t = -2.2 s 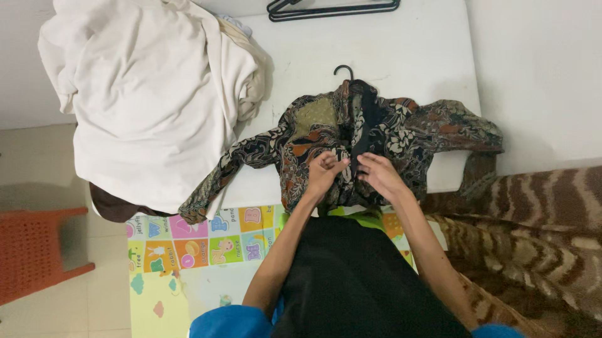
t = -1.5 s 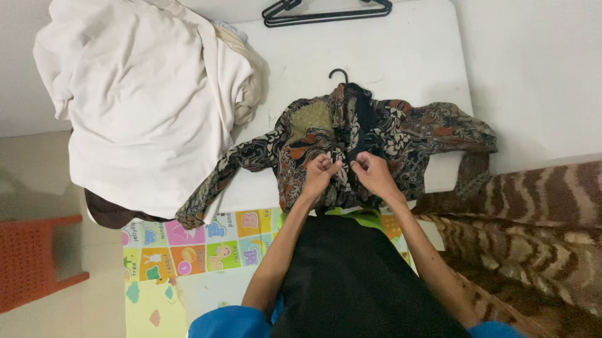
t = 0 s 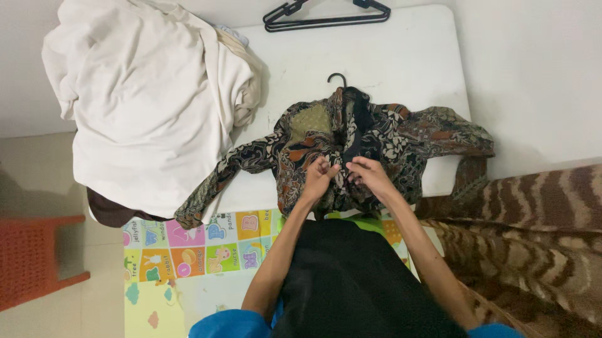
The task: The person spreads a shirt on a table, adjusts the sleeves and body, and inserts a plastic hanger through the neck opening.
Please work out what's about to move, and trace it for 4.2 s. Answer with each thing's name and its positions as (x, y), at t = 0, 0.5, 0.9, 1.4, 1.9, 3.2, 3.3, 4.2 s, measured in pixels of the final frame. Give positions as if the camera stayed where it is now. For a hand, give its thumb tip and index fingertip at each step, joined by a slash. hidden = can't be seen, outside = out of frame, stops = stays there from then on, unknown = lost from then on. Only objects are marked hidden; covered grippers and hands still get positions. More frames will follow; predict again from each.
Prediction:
right hand: (349, 164)/(347, 165) (345, 167)/(350, 170) (349, 165)/(350, 169) (352, 165)/(350, 167) (352, 164)/(358, 170) (362, 164)/(362, 168) (364, 166)/(364, 168) (361, 171)/(359, 173)

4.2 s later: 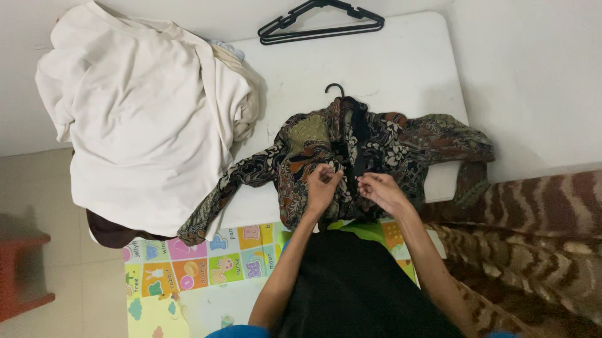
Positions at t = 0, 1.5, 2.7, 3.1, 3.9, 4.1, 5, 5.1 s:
left hand: (341, 171)/(333, 173) (341, 177)/(335, 177) (341, 178)/(341, 174) (341, 177)/(342, 175) (337, 167)/(328, 166) (342, 163)/(333, 162) (322, 168)/(309, 152) (323, 171)/(320, 158)
right hand: (362, 178)/(360, 181) (350, 181)/(351, 179) (349, 175)/(348, 179) (351, 176)/(348, 178) (351, 180)/(351, 182) (349, 180)/(349, 181) (360, 155)/(364, 150) (361, 154)/(370, 149)

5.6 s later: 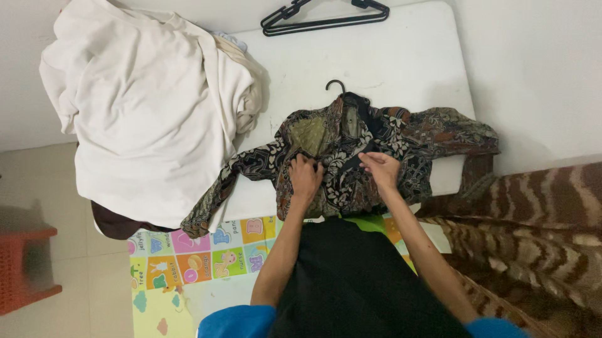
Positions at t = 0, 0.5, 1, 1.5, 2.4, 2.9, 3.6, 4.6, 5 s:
left hand: (320, 165)/(314, 163) (323, 155)/(317, 152) (324, 151)/(325, 156) (337, 154)/(335, 154) (345, 158)/(343, 149) (343, 156)/(341, 149) (342, 154)/(339, 151) (343, 156)/(343, 152) (345, 155)/(345, 152)
right hand: (362, 155)/(365, 155) (369, 152)/(366, 158) (369, 147)/(368, 146) (360, 153)/(364, 152) (356, 156)/(354, 145) (358, 153)/(358, 147) (361, 153)/(357, 152) stops

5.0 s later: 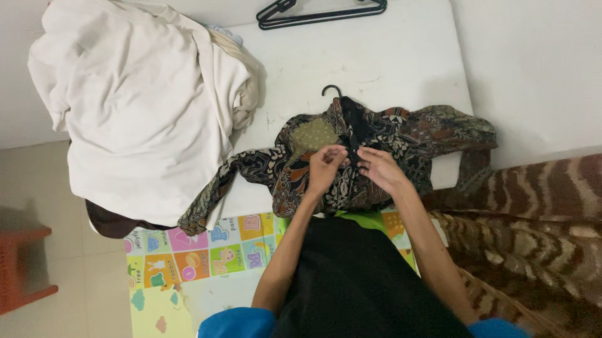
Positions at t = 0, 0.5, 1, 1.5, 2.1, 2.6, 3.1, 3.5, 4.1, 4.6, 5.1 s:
right hand: (361, 153)/(357, 150) (358, 153)/(353, 151) (357, 150)/(351, 149) (349, 155)/(349, 151) (348, 156)/(348, 153) (352, 154)/(348, 149) (349, 155)/(349, 151) (353, 151)/(352, 151) (357, 151)/(353, 152) (364, 151)/(360, 154) (359, 152)/(354, 153)

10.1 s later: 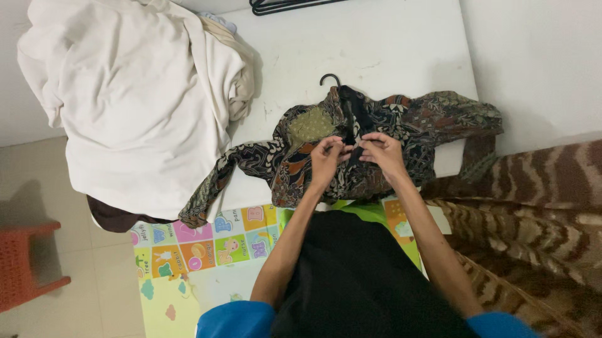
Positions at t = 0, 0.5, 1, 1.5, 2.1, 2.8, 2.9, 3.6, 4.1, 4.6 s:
left hand: (339, 142)/(342, 139) (337, 143)/(339, 139) (331, 140)/(333, 136) (345, 146)/(347, 142) (343, 143)/(341, 138) (344, 144)/(341, 136) (342, 143)/(341, 137) (342, 145)/(342, 142) (350, 127)/(339, 135) (349, 133)/(338, 136)
right hand: (364, 141)/(362, 138) (362, 145)/(366, 138) (362, 141)/(365, 130) (362, 142)/(367, 141) (356, 144)/(364, 139) (364, 138)/(362, 132) (361, 139)/(362, 132) (352, 146)/(364, 144) (355, 155)/(354, 146) (362, 136)/(363, 135)

